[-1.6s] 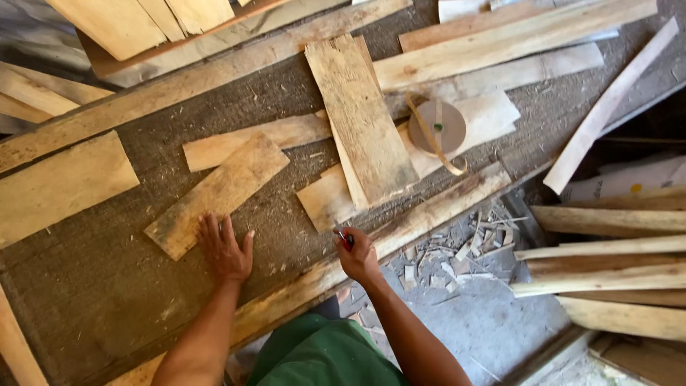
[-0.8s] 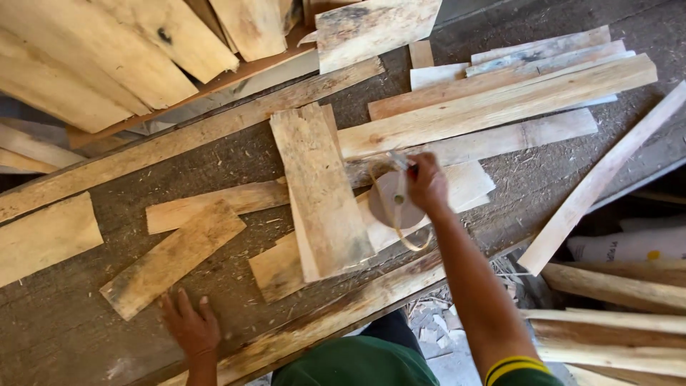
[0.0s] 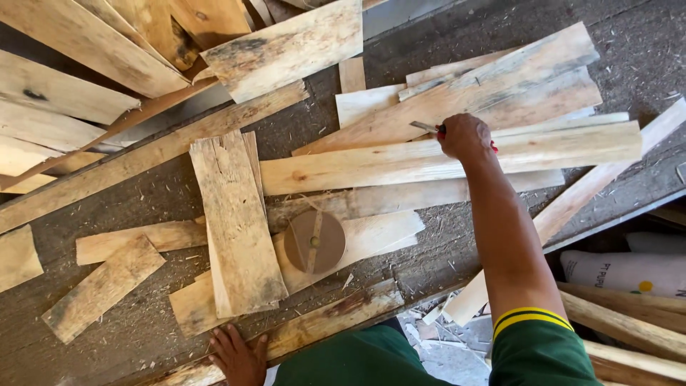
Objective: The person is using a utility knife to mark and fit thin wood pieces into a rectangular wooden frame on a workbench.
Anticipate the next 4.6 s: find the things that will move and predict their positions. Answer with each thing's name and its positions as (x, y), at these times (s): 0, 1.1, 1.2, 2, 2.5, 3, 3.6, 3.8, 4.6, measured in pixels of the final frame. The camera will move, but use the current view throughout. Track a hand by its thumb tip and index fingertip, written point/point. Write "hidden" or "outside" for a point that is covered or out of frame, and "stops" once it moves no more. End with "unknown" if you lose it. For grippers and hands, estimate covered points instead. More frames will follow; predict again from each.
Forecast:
red utility knife: (439, 131) (433, 104) (437, 101) (467, 186) (429, 139) (402, 111) (405, 112) (405, 125) (412, 140)
yellowish veneer strip with a knot: (370, 104) (370, 104) (370, 104) (370, 104) (370, 104) (380, 114) (399, 115) (426, 93) (409, 113)
long orange-and-grey veneer strip: (429, 110) (331, 164) stops
wide veneer sheet with grey stains: (541, 102) (527, 89) (535, 93) (531, 161) (513, 183) stops
wide whitish veneer sheet: (456, 70) (456, 70) (456, 70) (456, 70) (456, 70) (456, 70) (527, 105) (503, 111) (503, 111)
right hand: (439, 135)/(447, 136) (448, 111)/(432, 82) (446, 104)/(438, 94) (467, 179)/(469, 180) (430, 144)/(433, 137) (403, 120)/(398, 89) (409, 109)/(413, 111) (407, 119)/(409, 114) (401, 142)/(404, 130)

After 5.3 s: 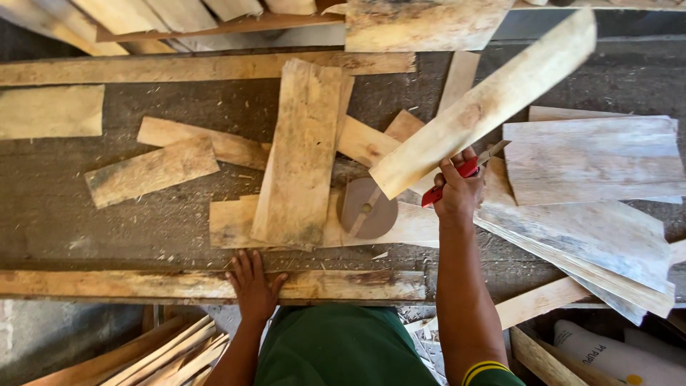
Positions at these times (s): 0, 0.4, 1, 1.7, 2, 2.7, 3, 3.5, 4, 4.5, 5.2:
red utility knife: (463, 172) (403, 207) (244, 267) (251, 265) (259, 258) (223, 236) (210, 200) (215, 176) (216, 179) (193, 184) (187, 171)
yellowish veneer strip with a knot: (485, 105) (408, 154) (218, 223) (181, 248) (175, 255) (183, 200) (170, 167) (169, 148) (174, 153) (146, 158) (114, 150)
short veneer strip with a dark-stained end: (152, 172) (152, 172) (152, 172) (152, 172) (152, 172) (152, 172) (152, 172) (152, 172) (152, 172) (162, 169) (174, 166)
left hand: (285, 275)/(253, 251) (283, 279)/(263, 256) (170, 266)/(168, 254) (131, 282)/(129, 272) (124, 292)/(124, 281) (158, 231)/(165, 222) (154, 204)/(159, 199) (151, 191)/(155, 192) (153, 192)/(155, 193) (118, 189)/(123, 189) (59, 185)/(63, 183)
right hand: (442, 159)/(458, 140) (383, 198)/(392, 185) (226, 253)/(240, 238) (236, 249)/(248, 237) (245, 242)/(253, 231) (214, 218)/(224, 214) (200, 187)/(210, 184) (206, 166)/(214, 165) (206, 168)/(214, 168) (182, 177)/(191, 175) (192, 185)/(173, 150)

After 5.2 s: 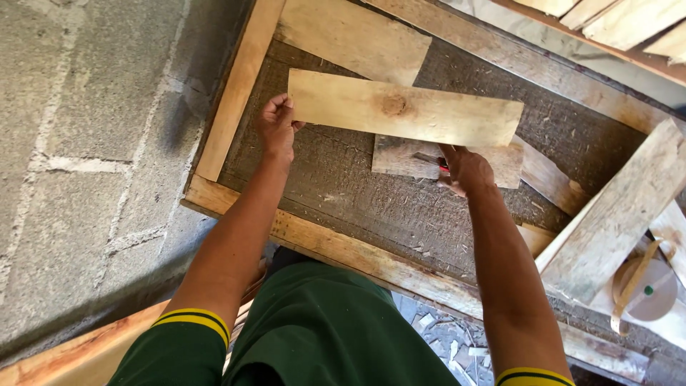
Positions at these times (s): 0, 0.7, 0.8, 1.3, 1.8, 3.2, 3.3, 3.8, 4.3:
red utility knife: (444, 167) (457, 212) (450, 207) (410, 177) (406, 166) (403, 158) (405, 158) (403, 168) (379, 137)
yellowish veneer strip with a knot: (404, 109) (392, 120) (392, 120) (385, 123) (375, 113) (372, 107) stops
short veneer strip with a dark-stained end: (447, 162) (464, 202) (470, 202) stops
left hand: (291, 98)/(292, 96) (291, 97)/(292, 94) (290, 96)/(292, 92) (288, 88)/(289, 84) (265, 82)/(273, 78) (310, 121)/(323, 97) (311, 120)/(323, 97) (320, 117)/(328, 96) (335, 114)/(347, 116)
right hand: (438, 184)/(440, 134) (450, 227)/(453, 193) (439, 214)/(446, 203) (408, 157)/(412, 155) (404, 145)/(407, 147) (400, 138)/(403, 142) (400, 138)/(402, 143) (404, 144)/(404, 152) (372, 142)/(384, 132)

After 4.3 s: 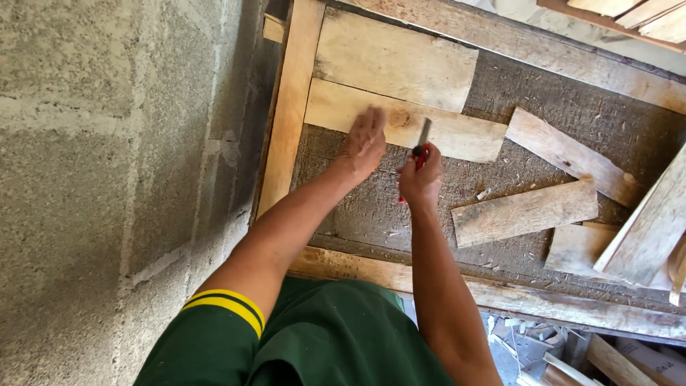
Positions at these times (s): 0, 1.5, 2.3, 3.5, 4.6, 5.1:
red utility knife: (419, 153) (412, 133) (408, 143) (404, 159) (399, 170) (411, 134)
left hand: (369, 133)/(379, 132) (383, 136)/(387, 116) (386, 135)/(388, 114) (382, 133)/(387, 112) (393, 128)/(386, 112) (384, 130)/(396, 111)
right hand: (412, 160)/(423, 147) (416, 143)/(416, 128) (412, 152)/(414, 138) (406, 172)/(406, 160) (403, 185)/(403, 168) (409, 147)/(418, 129)

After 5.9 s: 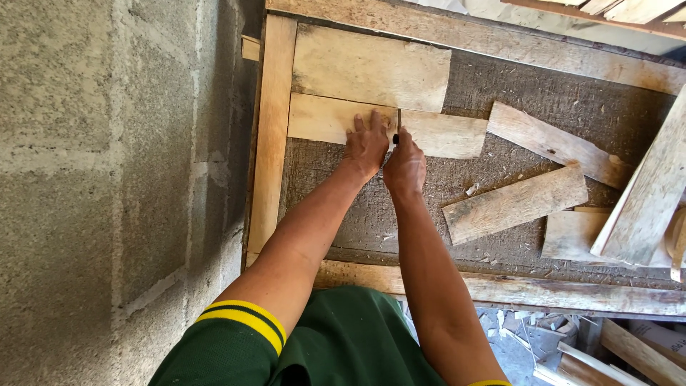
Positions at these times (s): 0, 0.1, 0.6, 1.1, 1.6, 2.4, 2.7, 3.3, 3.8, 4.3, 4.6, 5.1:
red utility knife: (397, 136) (396, 134) (396, 137) (398, 141) (389, 157) (387, 177) (396, 143) (392, 134) (391, 133) (389, 138) (391, 138) (386, 156)
right hand: (399, 150)/(402, 133) (398, 145)/(400, 131) (399, 150)/(400, 134) (402, 152)/(400, 139) (393, 170)/(391, 158) (395, 191)/(388, 177) (397, 154)/(401, 140) (396, 144)/(400, 131) (394, 146)/(393, 133) (393, 151)/(390, 137) (393, 150)/(392, 139) (391, 164)/(387, 155)

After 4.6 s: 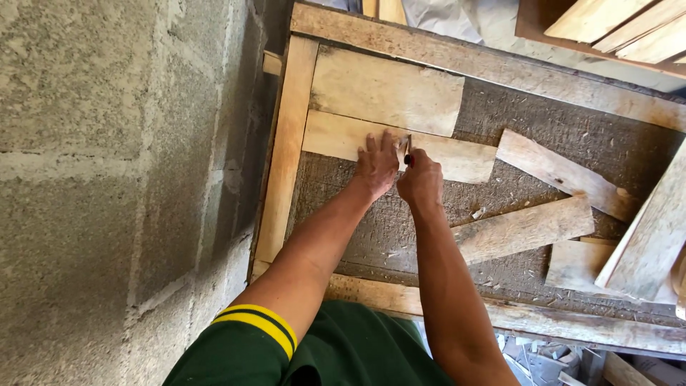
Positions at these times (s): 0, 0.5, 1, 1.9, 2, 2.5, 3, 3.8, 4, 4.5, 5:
red utility knife: (408, 157) (403, 173) (402, 177) (421, 215) (452, 201) (490, 178) (547, 201) (435, 138) (435, 137) (430, 131) (432, 132)
yellowish veneer strip with a knot: (400, 145) (399, 141) (353, 135) (347, 133) (345, 134) (345, 132) (353, 125) (370, 126) stops
short pale veneer offcut: hidden hidden (445, 151) (445, 151) (445, 151) (440, 155) (499, 167) (513, 165) stops
left hand: (383, 167)/(389, 140) (383, 169)/(392, 139) (386, 159)/(391, 133) (380, 157)/(386, 132) (376, 156)/(384, 130) (380, 157)/(382, 133) (384, 157)/(382, 130) (327, 154)/(321, 133) stops
right hand: (410, 169)/(409, 158) (407, 182)/(403, 173) (404, 188)/(403, 176) (412, 219)/(423, 207) (447, 200)/(450, 198) (472, 173)/(479, 178) (531, 190)/(553, 193) (420, 146)/(427, 145) stops

